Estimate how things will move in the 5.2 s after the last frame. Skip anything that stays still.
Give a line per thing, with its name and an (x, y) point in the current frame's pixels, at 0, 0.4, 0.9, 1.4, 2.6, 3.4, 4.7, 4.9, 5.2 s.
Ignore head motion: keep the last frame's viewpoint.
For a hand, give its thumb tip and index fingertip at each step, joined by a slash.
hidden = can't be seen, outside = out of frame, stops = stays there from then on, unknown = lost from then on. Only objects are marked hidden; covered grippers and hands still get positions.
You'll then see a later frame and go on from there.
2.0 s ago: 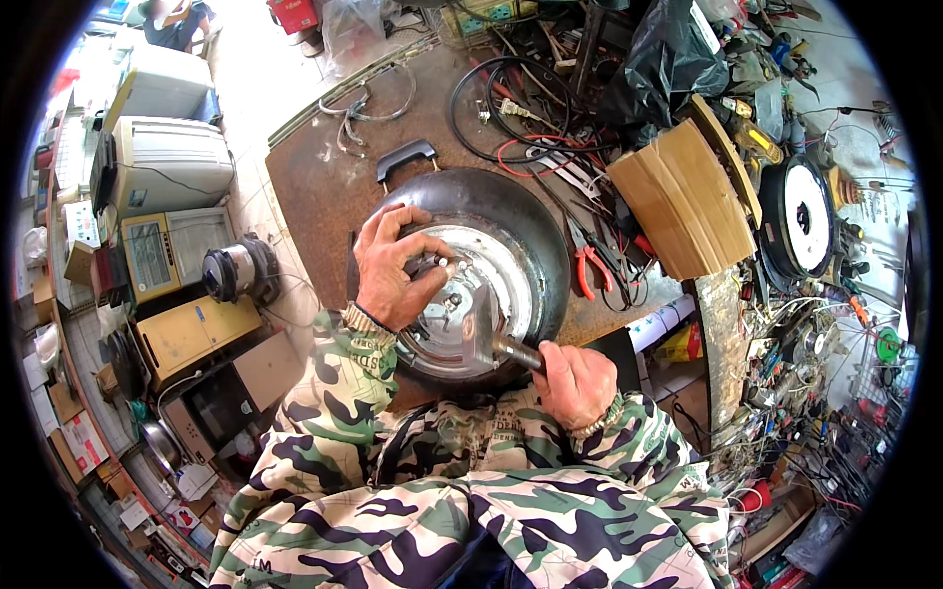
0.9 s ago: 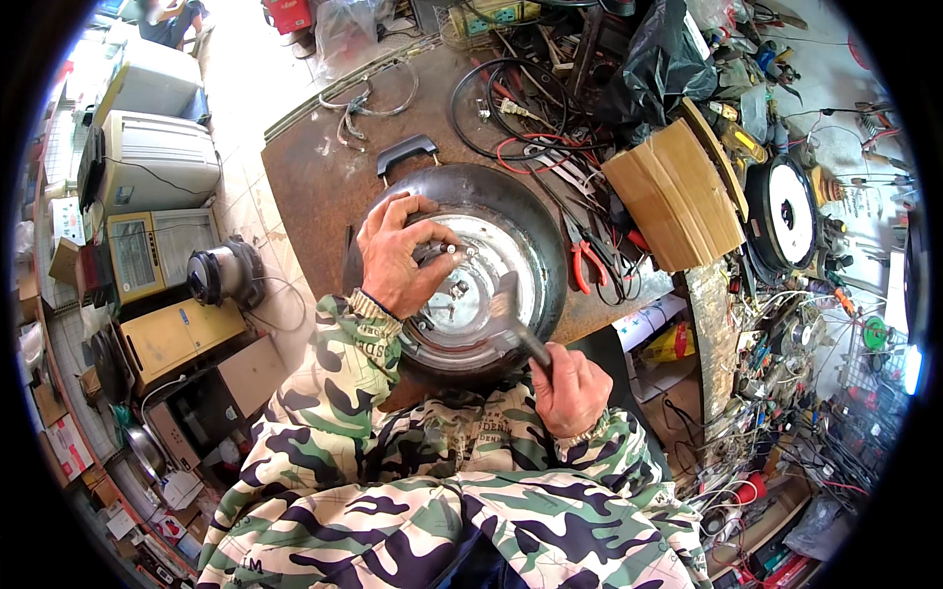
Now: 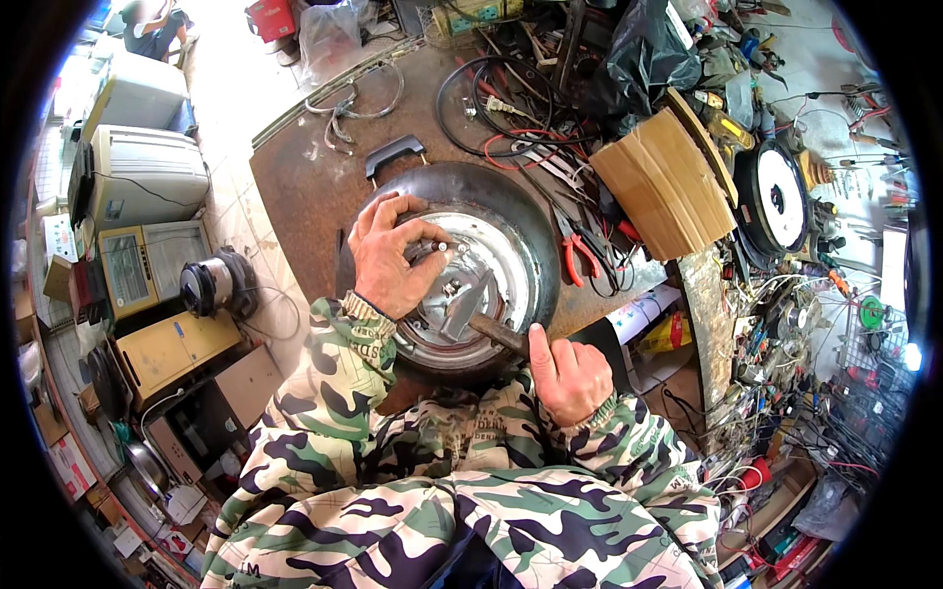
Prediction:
hammer with dark wooden handle: (494, 330) (498, 326) (496, 337) (501, 348) (570, 324) (573, 323) (555, 326) (552, 334) (535, 328)
right hand: (545, 360)/(537, 328) (546, 361)/(538, 328) (548, 367)/(539, 333) (533, 376)/(538, 343) (549, 357)/(567, 340) (561, 365)/(544, 361) (540, 369)/(538, 365) (537, 367)/(552, 351) (529, 365)/(544, 347)

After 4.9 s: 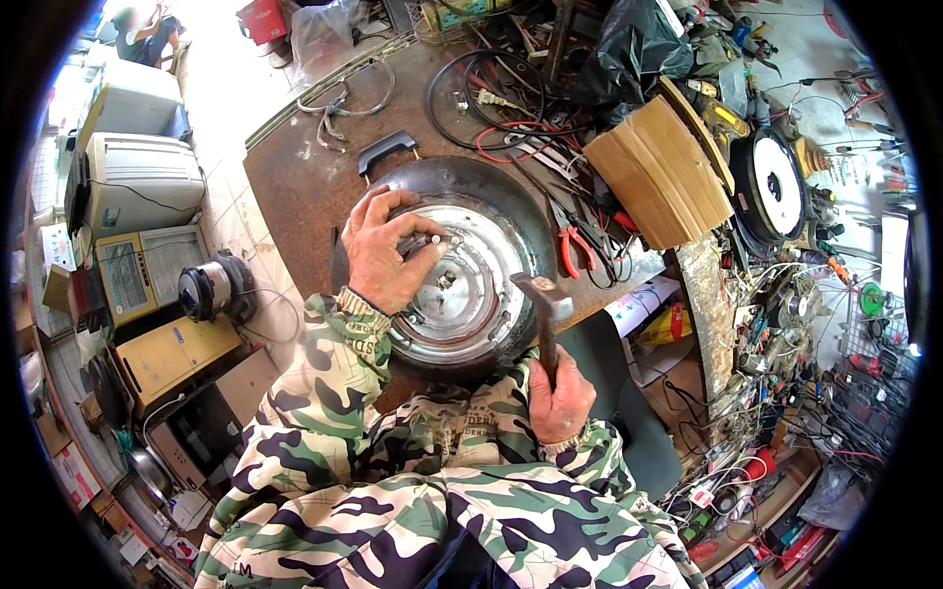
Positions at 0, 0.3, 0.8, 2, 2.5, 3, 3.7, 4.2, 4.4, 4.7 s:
hammer with dark wooden handle: (547, 327) (529, 321) (539, 333) (498, 332) (495, 339) (501, 326) (488, 298) (605, 287) (612, 289) (589, 272)
left hand: (433, 251)/(431, 231) (434, 251)/(432, 231) (436, 251)/(435, 233) (444, 245)/(442, 228) (444, 247)/(442, 230) (443, 247)/(441, 229) (442, 247)/(439, 228) (436, 248)/(435, 222) (360, 218)/(365, 200) (362, 239)/(346, 217)
right hand: (532, 361)/(547, 344) (524, 359)/(539, 340) (528, 364)/(543, 347) (523, 371)/(538, 342) (520, 377)/(535, 347) (523, 364)/(536, 336) (520, 342)/(529, 315) (572, 332)/(580, 330) (578, 320)/(580, 322) (563, 300)/(564, 290)

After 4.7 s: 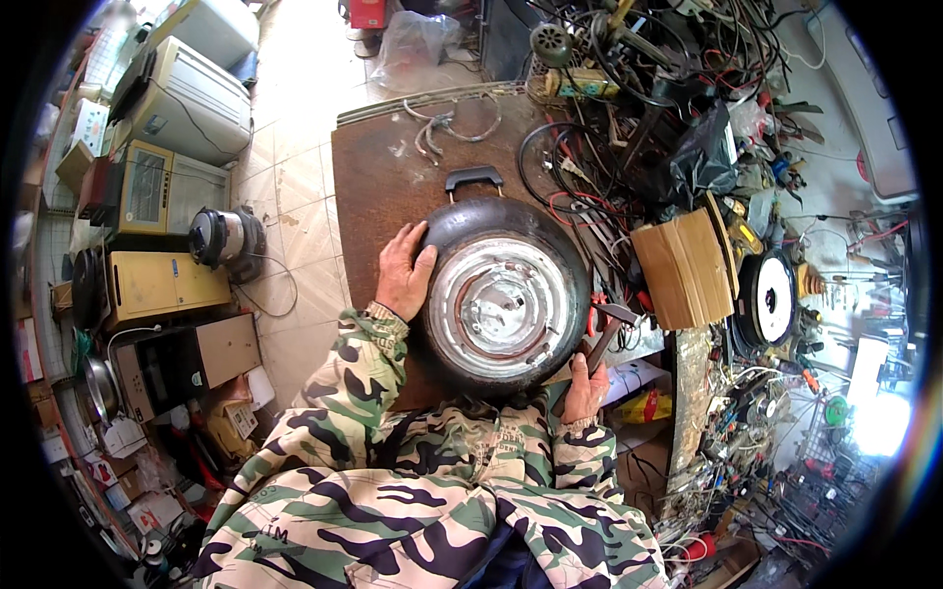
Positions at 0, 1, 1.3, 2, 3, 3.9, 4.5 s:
hammer with dark wooden handle: (606, 336) (599, 334) (597, 335) (583, 315) (538, 408) (600, 303) (542, 180)
black electric wok with silver base: (500, 296) (500, 296) (500, 296) (466, 317) (461, 321) (471, 317) (477, 303)
thin dark metal punch: (398, 246) (398, 241) (395, 193) (362, 228) (383, 195) (347, 282) (384, 379)
left hand: (428, 248)/(417, 223) (394, 245)/(384, 246) (411, 196)/(394, 192) (387, 237)/(371, 244) (392, 207)/(384, 185) (356, 288)/(339, 286) (393, 379)/(381, 388)
right hand: (579, 354)/(580, 346) (576, 350)/(573, 342) (573, 352)/(571, 348) (559, 334)/(563, 324) (502, 421)/(524, 417) (586, 341)/(598, 335) (566, 212)/(568, 204)

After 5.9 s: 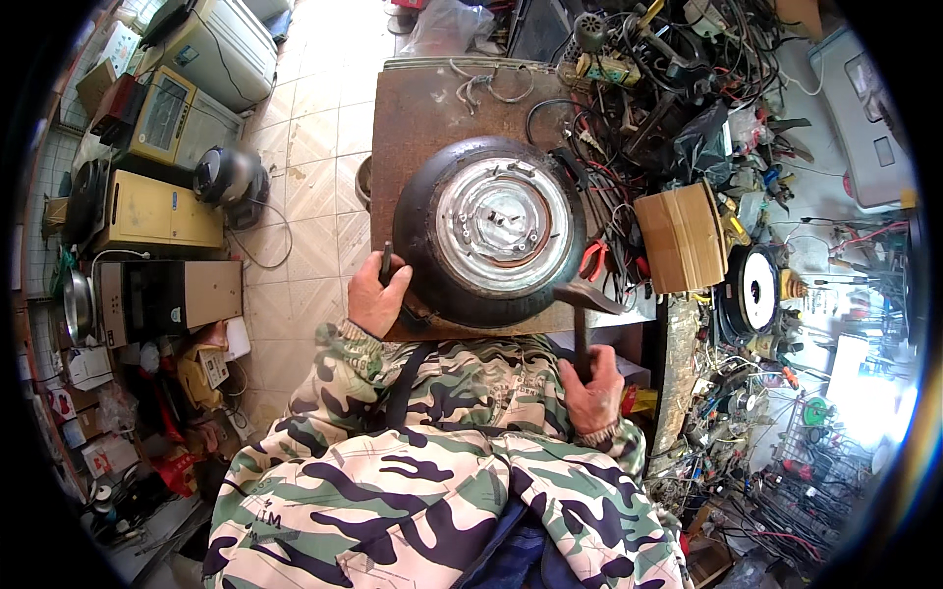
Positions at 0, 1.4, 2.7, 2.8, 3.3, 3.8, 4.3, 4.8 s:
hammer with dark wooden handle: (581, 327) (506, 301) (536, 306) (532, 290) (543, 289) (542, 296) (579, 289) (541, 315)
left hand: (407, 269)/(395, 264) (444, 238)/(408, 189) (439, 239)/(401, 193) (438, 240)/(401, 194) (436, 242)/(400, 195) (435, 241)/(400, 194) (427, 242)/(394, 182) (430, 219)/(404, 166)
right hand: (565, 362)/(584, 352) (550, 315)/(552, 304) (576, 295)/(573, 280) (580, 293)/(576, 278) (589, 280)/(582, 263) (584, 288)/(580, 271) (570, 320)/(557, 331) (508, 330)/(494, 332)

